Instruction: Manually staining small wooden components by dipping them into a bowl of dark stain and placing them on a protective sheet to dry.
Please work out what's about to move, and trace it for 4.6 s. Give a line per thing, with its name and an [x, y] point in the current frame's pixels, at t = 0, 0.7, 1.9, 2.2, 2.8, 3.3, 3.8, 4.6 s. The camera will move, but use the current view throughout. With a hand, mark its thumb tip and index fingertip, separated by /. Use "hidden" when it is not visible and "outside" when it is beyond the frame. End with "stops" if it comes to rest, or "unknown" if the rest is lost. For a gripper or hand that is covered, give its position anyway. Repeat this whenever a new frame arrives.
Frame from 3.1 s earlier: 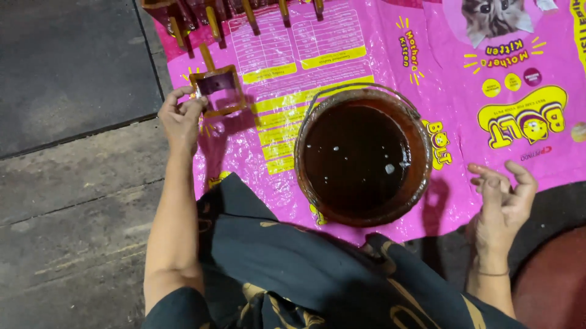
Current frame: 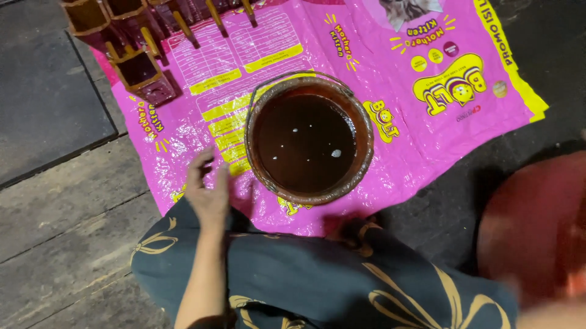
square wooden holder with peg: hidden [320, 161] [310, 142] [306, 143] [308, 132] [309, 127] [310, 129] [321, 139]
left hand: [226, 162]/[213, 155] [312, 174]/[301, 153] [261, 175]/[246, 165] [257, 173]/[244, 165] [275, 154]/[261, 140] [287, 130]/[261, 128] [300, 137]/[264, 130] [311, 160]/[280, 147]
right hand: [574, 152]/[582, 151] [356, 168]/[354, 158] [322, 143]/[319, 135] [319, 143]/[314, 138] [329, 148]/[332, 143] [336, 166]/[341, 164] [340, 163]/[346, 156] [342, 151]/[358, 129]

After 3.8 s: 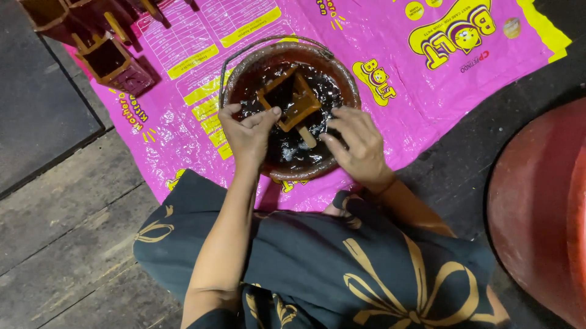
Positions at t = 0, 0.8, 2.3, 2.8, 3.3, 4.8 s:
square wooden holder with peg: [289, 99] [299, 107] [302, 110] [300, 111] [304, 104] [304, 104]
left hand: [278, 109]/[242, 106] [291, 132]/[256, 121] [295, 150]/[255, 131] [292, 142]/[258, 123] [294, 144]/[259, 122] [297, 141]/[258, 120]
right hand: [322, 132]/[327, 123] [322, 119]/[337, 92] [326, 127]/[355, 103] [328, 114]/[352, 96] [331, 119]/[356, 101] [336, 118]/[358, 96]

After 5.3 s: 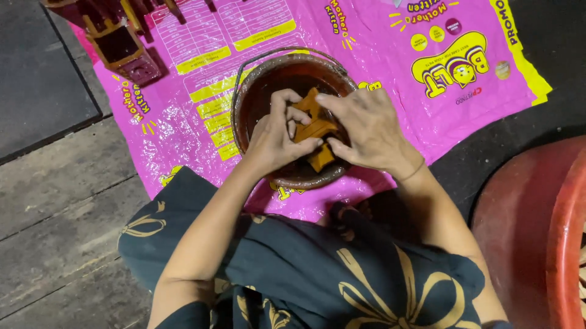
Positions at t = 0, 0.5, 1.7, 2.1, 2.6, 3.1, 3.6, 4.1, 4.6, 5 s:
square wooden holder with peg: [314, 129] [316, 130] [319, 109] [324, 115] [331, 121] [324, 124] [200, 21] [168, 30] stops
left hand: [317, 143]/[297, 103] [324, 141]/[312, 89] [307, 124]/[267, 96] [309, 132]/[272, 100] [315, 151]/[275, 113] [306, 139]/[272, 105] [176, 143]/[148, 134] [164, 128]/[145, 125] [168, 124]/[147, 121] [172, 124]/[153, 120]
right hand: [325, 140]/[318, 97] [333, 130]/[312, 90] [341, 105]/[358, 82] [342, 114]/[362, 94] [352, 134]/[380, 113] [351, 125]/[373, 103] [232, 1]/outside [181, 17]/[187, 9] [176, 20]/[188, 12] [175, 18]/[188, 11]

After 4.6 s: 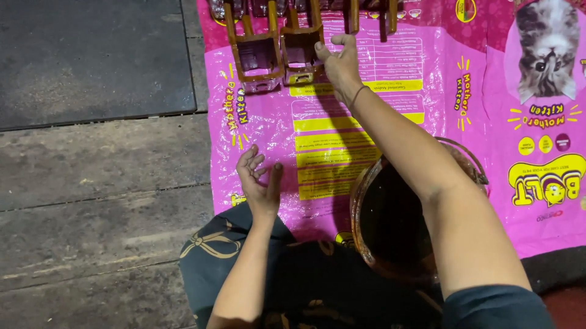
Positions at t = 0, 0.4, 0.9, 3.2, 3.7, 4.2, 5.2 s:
square wooden holder with peg: hidden hidden hidden hidden [457, 258] [426, 229] [426, 225]
left hand: [278, 165]/[254, 149] [282, 166]/[259, 150] [285, 171]/[265, 156] [282, 194]/[266, 187] [283, 200]/[267, 193] [294, 199]/[281, 193] [369, 221]/[362, 208]
right hand: [317, 46]/[330, 41] [318, 44]/[331, 40] [424, 118]/[430, 106] unknown

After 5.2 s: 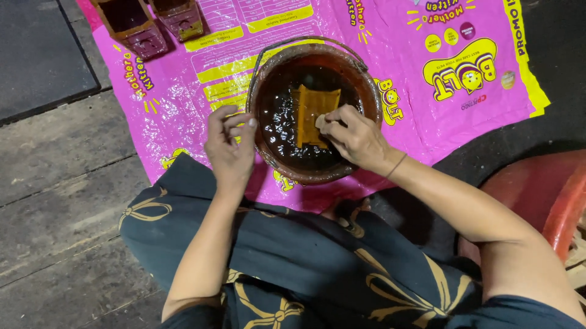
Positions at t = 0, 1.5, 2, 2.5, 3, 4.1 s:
square wooden holder with peg: [315, 116] [323, 107] [329, 112] [359, 102] [369, 98] [332, 120]
left hand: [250, 121]/[236, 108] [308, 117]/[275, 102] [316, 119]/[285, 101] [338, 118]/[297, 105] [346, 117]/[301, 105] [317, 149]/[281, 123]
right hand: [325, 131]/[326, 131] [362, 145]/[360, 138] [364, 121]/[372, 101] [385, 104]/[397, 72] [400, 100]/[412, 65] [353, 125]/[376, 110]

